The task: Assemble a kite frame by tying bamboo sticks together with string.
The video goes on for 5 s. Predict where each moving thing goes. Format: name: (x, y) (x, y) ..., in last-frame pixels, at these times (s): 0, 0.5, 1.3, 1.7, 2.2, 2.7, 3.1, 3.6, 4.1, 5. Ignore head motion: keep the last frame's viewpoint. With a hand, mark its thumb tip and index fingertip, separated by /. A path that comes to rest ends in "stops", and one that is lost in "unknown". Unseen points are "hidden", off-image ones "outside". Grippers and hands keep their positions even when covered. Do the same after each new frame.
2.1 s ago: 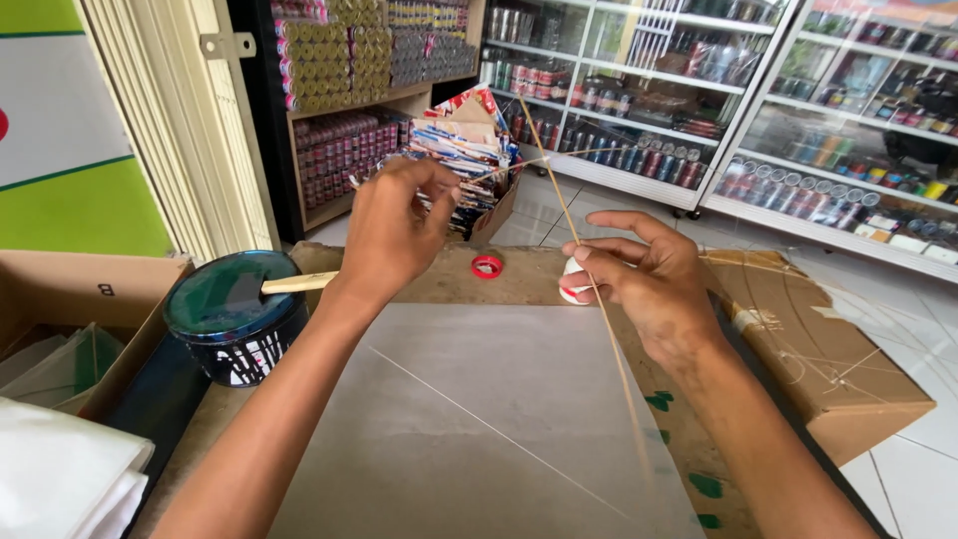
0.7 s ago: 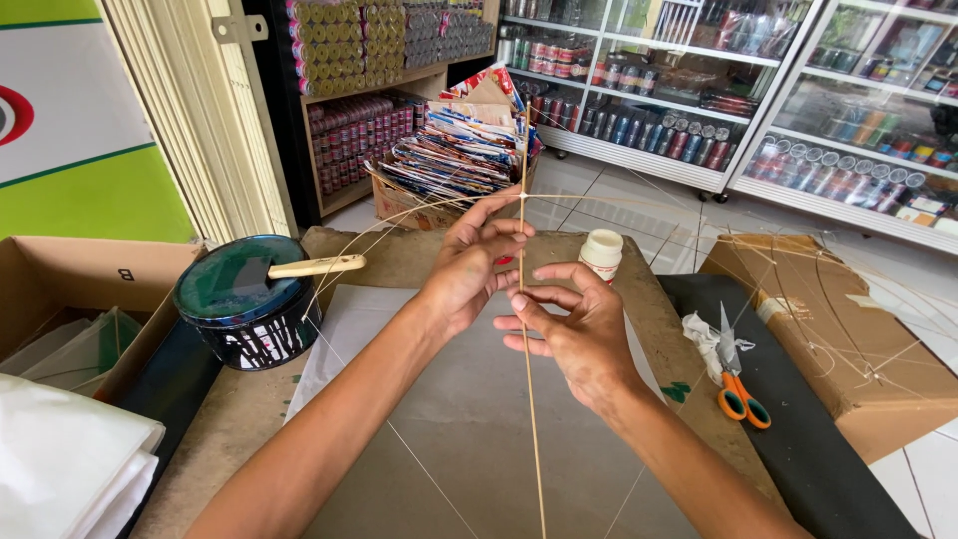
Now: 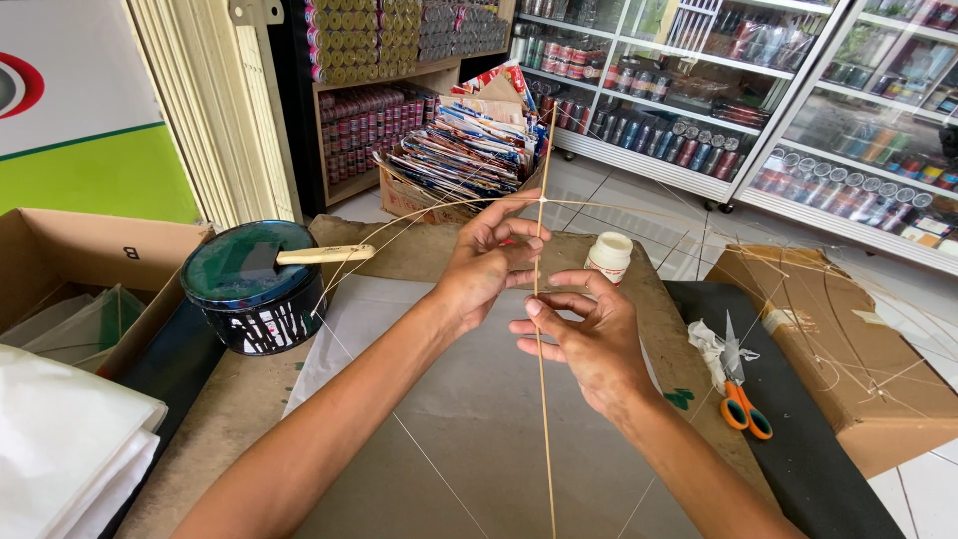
bamboo kite frame with string: (536, 302) (536, 304) (535, 306) (536, 308) (537, 308) (538, 308) (539, 309) (577, 332) (553, 372) (568, 363)
left hand: (537, 244)/(538, 194) (539, 243)/(539, 194) (539, 244)/(537, 195) (541, 245)/(537, 197) (540, 244)/(537, 198) (540, 244)/(535, 199) (541, 245)/(535, 201) (570, 267)/(563, 241) (556, 335)/(551, 312) (575, 303)/(572, 283)
right hand: (528, 301)/(547, 280) (541, 293)/(550, 281) (543, 302)/(546, 325) (549, 305)/(559, 332) (541, 323)/(548, 325) (549, 324)/(543, 318) (616, 293)/(604, 292) (620, 327)/(616, 321) (685, 351)/(691, 350) (713, 346)/(716, 350)

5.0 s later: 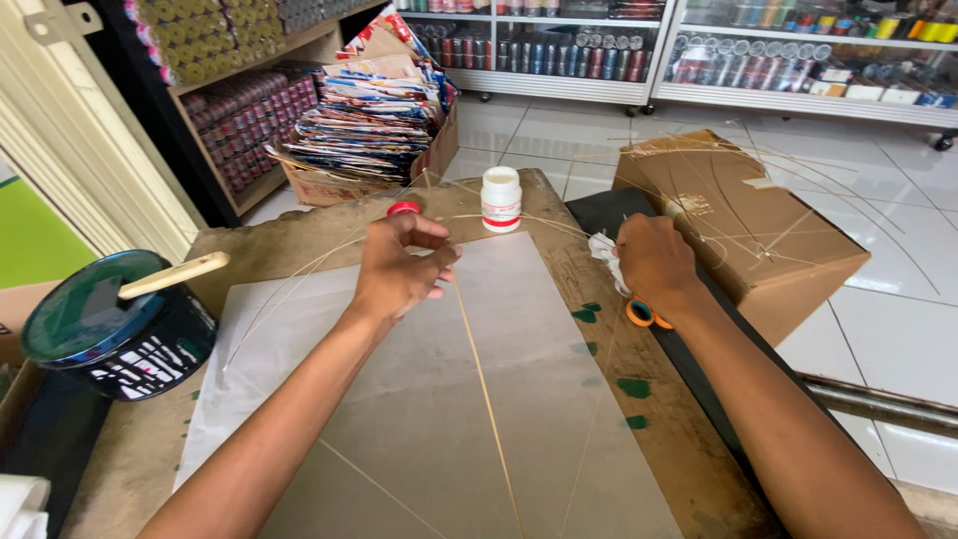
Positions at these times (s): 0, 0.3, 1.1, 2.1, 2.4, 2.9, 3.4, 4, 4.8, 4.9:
bamboo kite frame with string: (464, 314) (497, 273) (567, 170) (530, 72) (492, 67) (457, 70) (443, 81) (451, 81) stops
left hand: (453, 254)/(450, 234) (491, 199)/(485, 179) (604, 123)/(592, 88) (538, 46)/(565, 19) (503, 43)/(518, 13) (475, 39)/(480, 30) (462, 50)/(465, 40) (463, 63)/(466, 54) (468, 64)/(470, 50) (466, 64)/(467, 46)
right hand: (622, 254)/(627, 257) (611, 250)/(623, 252) (615, 230)/(621, 233) (627, 232)/(621, 252) (614, 237)/(613, 243) (629, 235)/(620, 247) (620, 244)/(615, 257) (622, 249)/(605, 255) (603, 280)/(632, 260) (617, 254)/(631, 250)

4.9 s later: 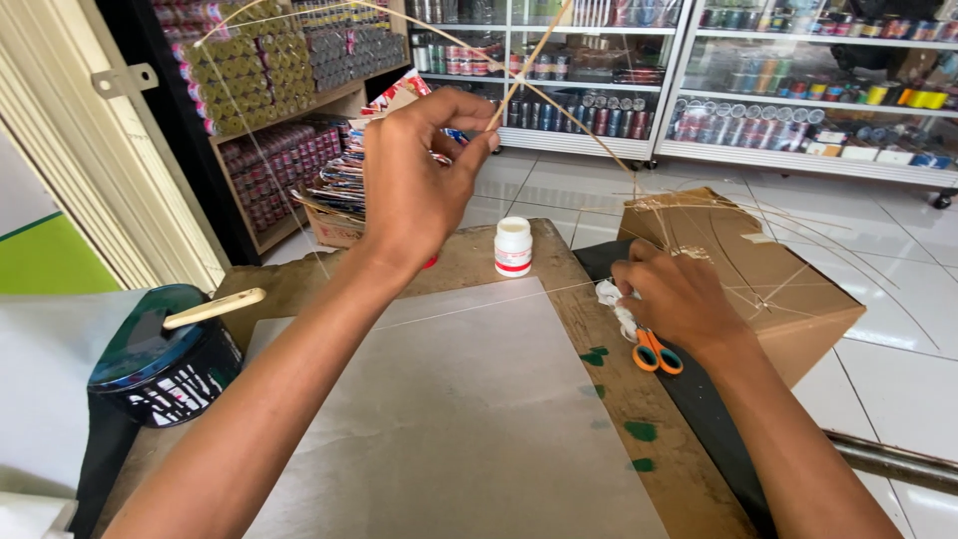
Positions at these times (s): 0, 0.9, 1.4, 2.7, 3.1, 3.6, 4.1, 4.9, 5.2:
bamboo kite frame with string: (482, 147) (433, 117) (418, 143) (419, 292) (416, 295) (410, 301) (411, 303) (414, 327) (419, 343)
left hand: (494, 135)/(496, 122) (445, 63)/(442, 48) (416, 40)/(400, 25) (405, 203)/(406, 190) (401, 204)/(403, 193) (389, 199)/(395, 196) (393, 200)/(396, 197) (390, 227)/(396, 221) (397, 246)/(402, 240)
right hand: (625, 301)/(638, 298) (597, 259)/(598, 252) (475, 307)/(461, 288) (436, 404)/(429, 374) (436, 407)/(430, 379) (432, 416)/(427, 391) (431, 419)/(424, 392) (467, 336)/(468, 334) (476, 326)/(473, 326)

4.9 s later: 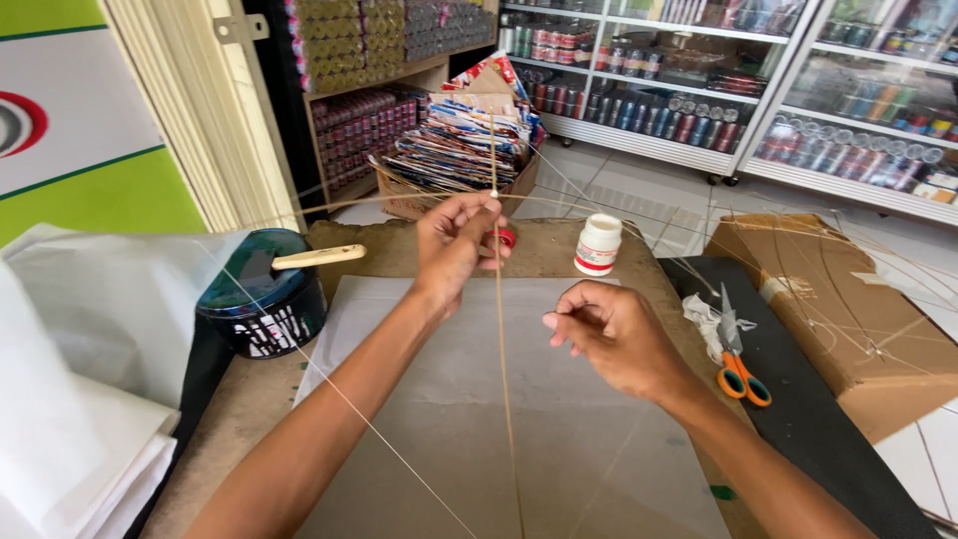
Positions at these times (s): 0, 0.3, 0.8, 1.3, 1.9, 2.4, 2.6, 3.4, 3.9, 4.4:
bamboo kite frame with string: (500, 307) (501, 323) (491, 320) (497, 321) (502, 327) stops
left hand: (494, 204)/(498, 199) (497, 224)/(500, 219) (487, 221)/(492, 215) (496, 218)/(500, 216) (502, 229)/(505, 226) stops
right hand: (554, 325)/(554, 323) (562, 316)/(558, 315) (578, 306)/(568, 313) (570, 311)/(570, 323) (624, 291)/(613, 296) (626, 292)/(622, 290) (623, 294)/(619, 292) (583, 323)/(580, 326) (620, 299)/(621, 300) (625, 286)/(628, 287)

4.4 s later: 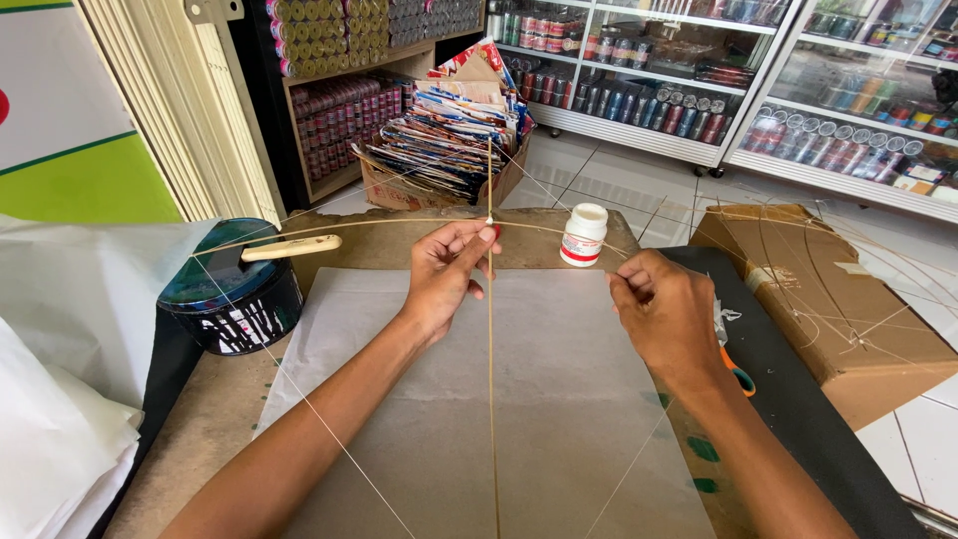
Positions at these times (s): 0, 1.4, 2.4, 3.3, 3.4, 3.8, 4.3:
bamboo kite frame with string: (491, 329) (501, 354) (507, 363) (473, 364) (473, 364) (467, 357) (459, 361)
left hand: (492, 227)/(495, 222) (509, 270)/(511, 268) (513, 279)/(513, 274) (501, 269)/(506, 270) (499, 270)/(506, 272) (486, 273)/(506, 263) (475, 272)/(521, 274)
right hand: (614, 281)/(617, 281) (588, 313)/(597, 297) (611, 296)/(602, 279) (580, 288)/(573, 268) (582, 286)/(575, 266) (578, 280)/(573, 258) (575, 282)/(568, 258)

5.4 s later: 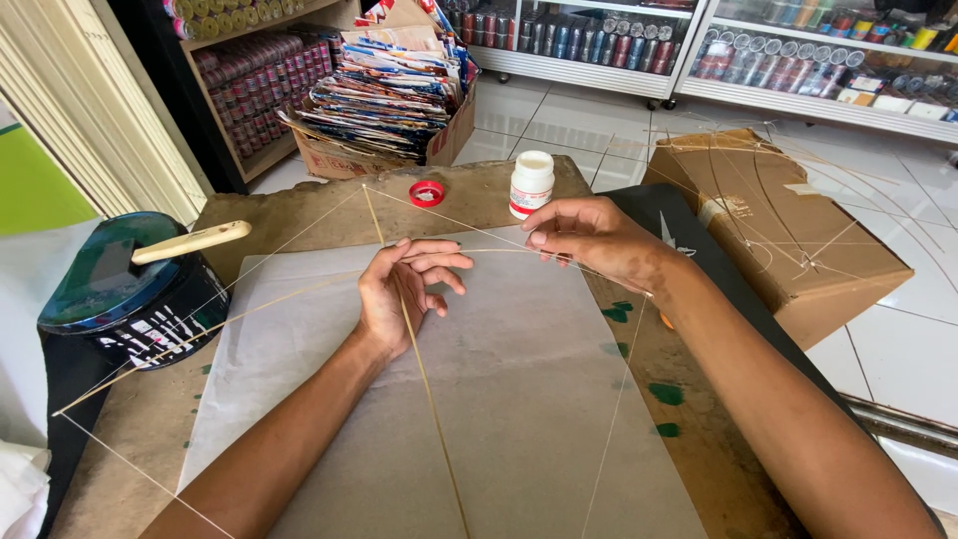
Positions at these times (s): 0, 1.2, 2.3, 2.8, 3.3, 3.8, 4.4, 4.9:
left hand: (402, 241)/(458, 245) (404, 241)/(460, 246) (401, 233)/(449, 247) (392, 224)/(422, 244) (392, 241)/(414, 243) (390, 243)/(413, 250) (391, 243)/(411, 248) (369, 237)/(413, 241)
right hand: (533, 245)/(521, 228) (537, 276)/(523, 235) (541, 268)/(527, 235) (544, 259)/(531, 230) (547, 253)/(536, 227) (550, 255)/(540, 228) (547, 266)/(536, 233) (549, 271)/(535, 235)

